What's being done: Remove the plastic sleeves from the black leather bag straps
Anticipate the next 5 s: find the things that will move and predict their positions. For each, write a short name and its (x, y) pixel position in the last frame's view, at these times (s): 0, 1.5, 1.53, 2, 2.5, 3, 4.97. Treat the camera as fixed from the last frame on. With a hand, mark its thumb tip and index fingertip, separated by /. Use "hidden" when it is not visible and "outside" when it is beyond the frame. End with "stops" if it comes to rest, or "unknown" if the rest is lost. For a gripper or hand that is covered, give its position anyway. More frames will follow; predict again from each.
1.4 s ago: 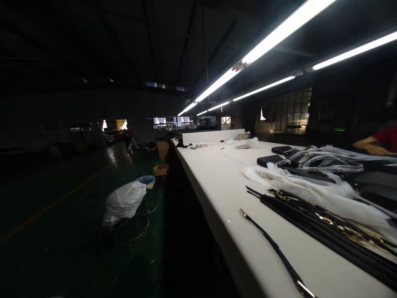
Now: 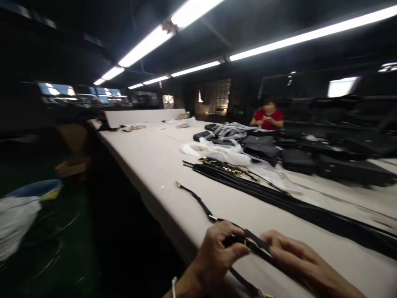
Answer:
black leather strap with gold buckle and clasps: (253, 243) (269, 266) (267, 267) (263, 252) (259, 250) (250, 251) (263, 269)
left hand: (256, 252)/(254, 243) (267, 276)/(262, 262) (267, 277)/(263, 263) (253, 243)/(251, 243) (250, 240)/(242, 249) (240, 242)/(229, 246) unknown
right hand: (273, 252)/(289, 276) (272, 266)/(283, 280) (273, 265)/(285, 280) (260, 264)/(255, 240) (262, 252)/(260, 246) (258, 256)/(251, 245) (280, 293)/(276, 294)

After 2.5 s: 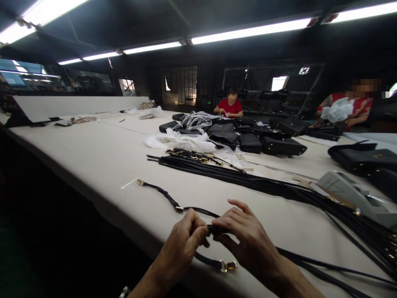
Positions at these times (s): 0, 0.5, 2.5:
black leather strap with gold buckle and clasps: (215, 230) (208, 233) (218, 244)
left hand: (206, 224)/(200, 234) (199, 228)/(189, 235) unknown
right hand: (217, 231)/(215, 227) (214, 235)/(209, 226) (231, 259)/(228, 260)

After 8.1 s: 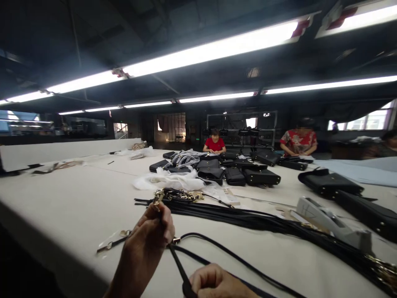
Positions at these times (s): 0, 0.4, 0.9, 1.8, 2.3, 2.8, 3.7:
long black leather strap with plain tip: (186, 283) outside (222, 272) (207, 284) (212, 272) (234, 271) (241, 278)
short black strap with gold buckle: (159, 211) outside (186, 281) (190, 288) (199, 295) (217, 288) (214, 292)
left hand: (160, 220)/(162, 212) (137, 270)/(129, 245) (187, 283)/(193, 275) (194, 284)/(199, 288) (207, 286)/(202, 296) (222, 288)/(214, 295) (219, 287)/(218, 293)
right hand: outside outside (213, 258)/(215, 273) (200, 272)/(198, 280) (212, 242)/(196, 253) (245, 235)/(231, 236) (229, 278)/(225, 280)

